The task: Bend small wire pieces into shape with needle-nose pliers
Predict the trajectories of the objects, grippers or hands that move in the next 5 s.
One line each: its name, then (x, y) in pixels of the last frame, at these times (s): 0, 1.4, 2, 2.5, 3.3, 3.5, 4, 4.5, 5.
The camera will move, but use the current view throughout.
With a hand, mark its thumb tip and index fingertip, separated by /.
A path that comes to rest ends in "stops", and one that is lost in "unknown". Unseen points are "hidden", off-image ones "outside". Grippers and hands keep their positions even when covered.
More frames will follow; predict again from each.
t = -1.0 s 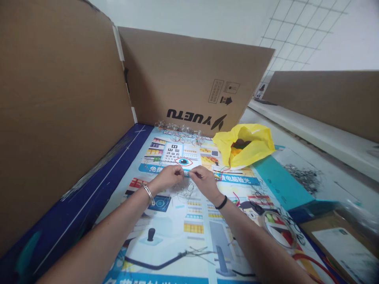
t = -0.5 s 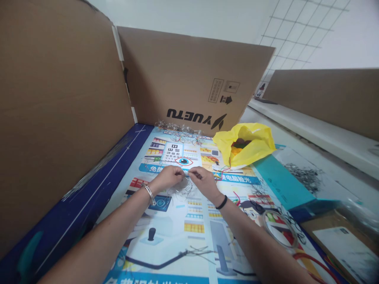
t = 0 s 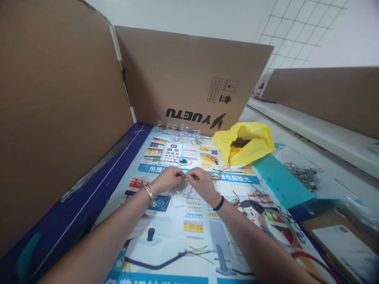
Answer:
needle-nose pliers: hidden (202, 173) (197, 182) (194, 180) (195, 181) (195, 181) (194, 182) (195, 181) (199, 181)
right hand: (189, 175)/(189, 178) (208, 182)/(207, 176) (203, 186)/(200, 181) (202, 183)/(197, 180) (202, 183)/(200, 181) (203, 184)/(201, 182) (202, 185)/(199, 182) stops

